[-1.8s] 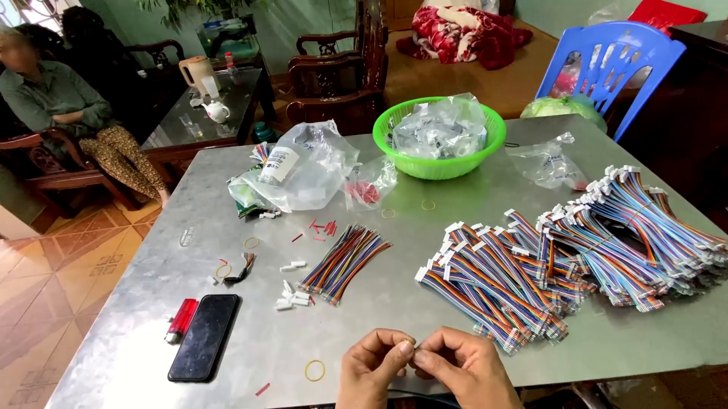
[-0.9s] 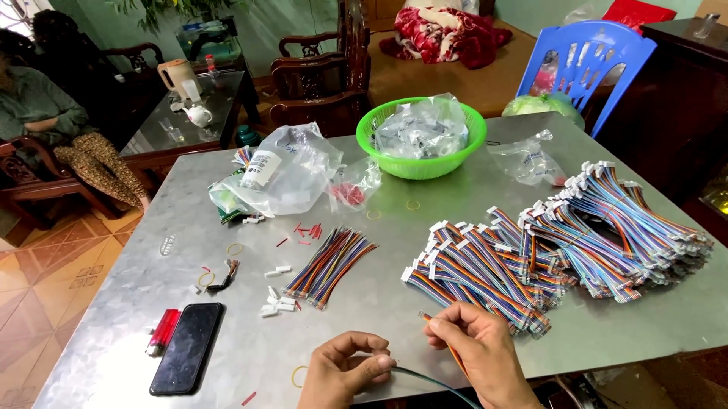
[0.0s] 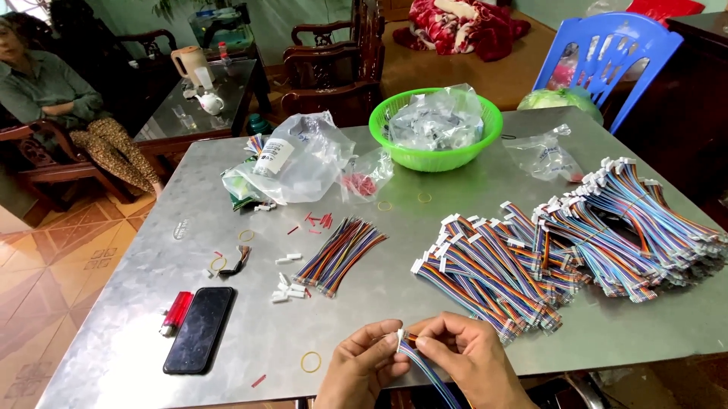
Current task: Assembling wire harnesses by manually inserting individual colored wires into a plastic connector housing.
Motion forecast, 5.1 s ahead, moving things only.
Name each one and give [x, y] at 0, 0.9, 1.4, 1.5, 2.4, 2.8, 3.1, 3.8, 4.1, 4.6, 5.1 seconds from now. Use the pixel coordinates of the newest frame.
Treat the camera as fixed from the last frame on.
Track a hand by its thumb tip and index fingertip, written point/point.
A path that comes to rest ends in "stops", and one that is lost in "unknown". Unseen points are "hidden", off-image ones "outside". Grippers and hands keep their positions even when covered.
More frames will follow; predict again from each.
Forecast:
rainbow ribbon cable with white connector: [435, 377] [434, 366] [428, 359] [418, 349] [415, 344] [415, 345] [414, 346] [406, 346] [436, 345] [455, 350] [476, 297]
rainbow ribbon wires: hidden hidden hidden hidden hidden hidden hidden hidden hidden [331, 269] [365, 263]
left hand: [396, 338]/[400, 327] [409, 341]/[407, 330] [404, 340]/[402, 326] [403, 338]/[401, 323] [401, 337]/[402, 326] [403, 339]/[404, 327] [403, 343]/[404, 330] [396, 329]/[396, 345] [370, 309]/[368, 321] [332, 284]/[320, 276] [353, 290]/[356, 292]
right hand: [417, 341]/[414, 347] [423, 339]/[428, 350] [420, 338]/[418, 348] [421, 337]/[415, 345] [417, 338]/[417, 348] [415, 340]/[419, 349] [414, 341]/[419, 350] [406, 353]/[409, 361] [432, 345]/[446, 359] [442, 338]/[458, 358] [471, 290]/[482, 309]

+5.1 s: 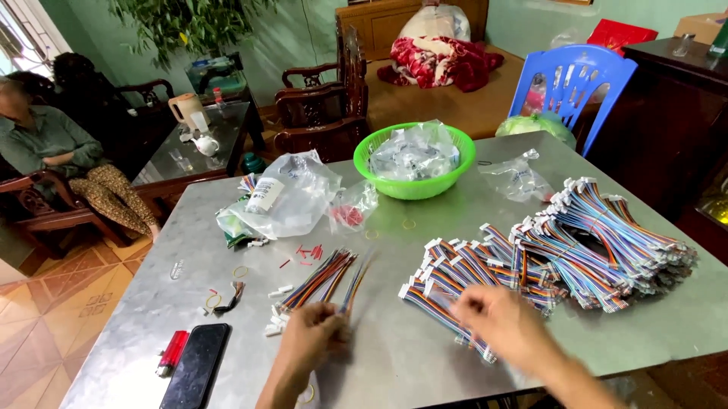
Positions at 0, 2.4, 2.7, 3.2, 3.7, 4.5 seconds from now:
rainbow ribbon wires: [353, 290] [435, 367] [429, 386] [420, 371] [427, 366] [417, 355]
small white connector housing: hidden hidden hidden hidden [276, 331] [388, 349]
right hand: [452, 309]/[463, 327] [408, 354]/[421, 359] [395, 370]/[412, 388] [396, 369]/[395, 379] [404, 361]/[407, 369] [404, 361]/[410, 374]

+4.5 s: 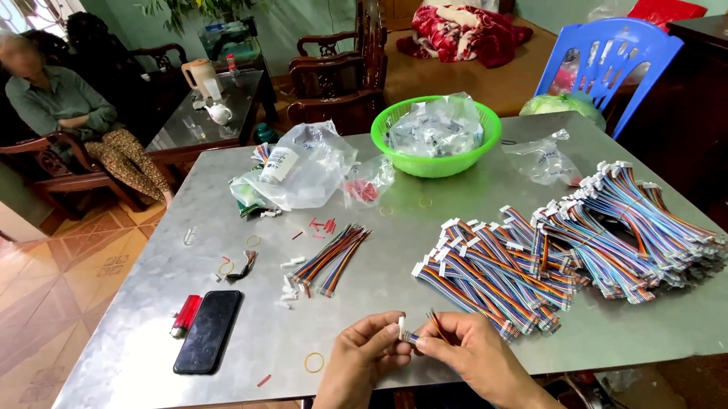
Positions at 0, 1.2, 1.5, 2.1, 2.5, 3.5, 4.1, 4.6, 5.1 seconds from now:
rainbow ribbon wires: [432, 335] [435, 335] [418, 340] [429, 333] [431, 330] [425, 335] [434, 355] [430, 359] [417, 330]
small white connector housing: [402, 327] [410, 334] [403, 333] [402, 329] [403, 331] [407, 328] [409, 326] [408, 325] [394, 265]
left hand: [398, 328]/[402, 319] [404, 341]/[409, 325] [401, 337]/[405, 325] [400, 334]/[404, 321] [400, 336]/[406, 324] [402, 329]/[404, 346] [405, 327]/[403, 346] [400, 327]/[401, 341] [443, 375]/[445, 377]
right hand: [418, 341]/[424, 354] [424, 343]/[428, 358] [419, 337]/[425, 348] [415, 339]/[426, 349] [415, 338]/[421, 352] [411, 337]/[420, 354] [410, 331]/[416, 347] [406, 337]/[407, 356] [423, 338]/[415, 337]

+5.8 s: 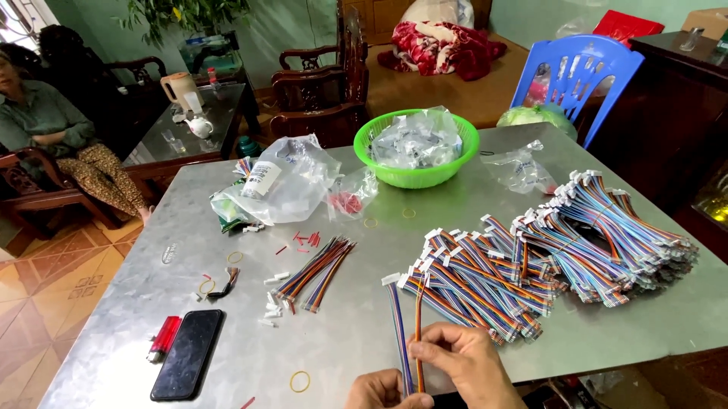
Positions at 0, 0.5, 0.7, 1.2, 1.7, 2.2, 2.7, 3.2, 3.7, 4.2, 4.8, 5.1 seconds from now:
rainbow ribbon wires: [411, 341] [422, 354] [414, 379] [416, 388] [430, 380] [415, 383] [416, 382] [416, 376] [419, 374] [414, 370] [399, 366] [440, 302]
small white connector housing: [391, 278] [388, 314] [388, 321] [388, 340] [388, 359] [388, 353] [389, 351] [395, 347] [391, 345] [393, 346] [372, 337] [404, 275]
left hand: [434, 398]/[402, 404] [432, 391]/[407, 375] [410, 354]/[396, 334] [393, 352]/[387, 361] [383, 353]/[385, 343] [383, 347]/[387, 340] [385, 346]/[389, 340] [400, 356]/[396, 340] [395, 354]/[392, 337] [398, 356]/[394, 342] [371, 340]/[371, 334] [319, 312]/[319, 287]
right hand: [412, 347]/[410, 348] [417, 322]/[422, 329] [396, 359]/[414, 367] [399, 360]/[400, 366] [410, 339]/[408, 347] [403, 352]/[403, 360] [404, 352]/[406, 360] [410, 351]/[417, 363] [406, 350]/[408, 362] [404, 352]/[412, 365] [402, 384]/[412, 390] [449, 314]/[444, 320]

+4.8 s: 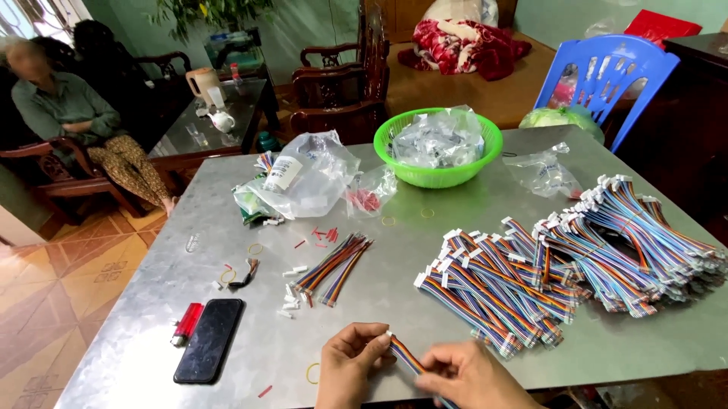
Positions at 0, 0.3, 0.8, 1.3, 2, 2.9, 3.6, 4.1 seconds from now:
rainbow ribbon wires: [414, 365] [458, 303] [493, 271] stops
rainbow ribbon wires: [344, 274] [344, 274] [377, 282] [421, 306] [435, 320] [465, 358] [436, 364] [442, 359]
small white connector housing: [388, 334] [422, 274] [489, 232] stops
left hand: [387, 338]/[387, 331] [336, 307]/[336, 283] [348, 307]/[349, 306] [414, 355]/[403, 326] [418, 366]/[400, 321] unknown
right hand: [417, 383]/[427, 389] [467, 316]/[461, 322] [455, 341]/[459, 330] [416, 350]/[416, 347] [410, 353]/[406, 350] [431, 338]/[440, 348] [413, 359]/[414, 365] [422, 349]/[424, 357]

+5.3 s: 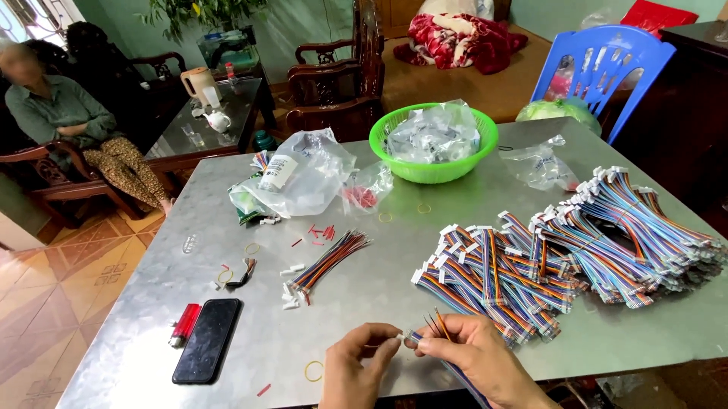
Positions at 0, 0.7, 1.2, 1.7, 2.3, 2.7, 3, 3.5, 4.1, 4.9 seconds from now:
rainbow ribbon wires: [444, 350] [432, 341] [433, 343] [431, 343] [426, 341] [427, 343] [422, 340] [423, 346] [419, 345] [423, 351]
left hand: [398, 340]/[401, 336] [399, 337]/[404, 328] [401, 340]/[406, 333] [397, 346]/[404, 332] [401, 348]/[406, 335] [403, 343]/[408, 333] [399, 345]/[406, 333] [399, 345]/[406, 333] [401, 339]/[404, 353] [400, 337]/[402, 353]
right hand: [419, 343]/[419, 346] [416, 350]/[424, 362] [417, 353]/[433, 368] [417, 352]/[434, 368] [414, 349]/[421, 366] [414, 354]/[421, 364] [412, 352]/[414, 362] [411, 356]/[415, 364] [409, 349]/[403, 359] [409, 352]/[409, 363]

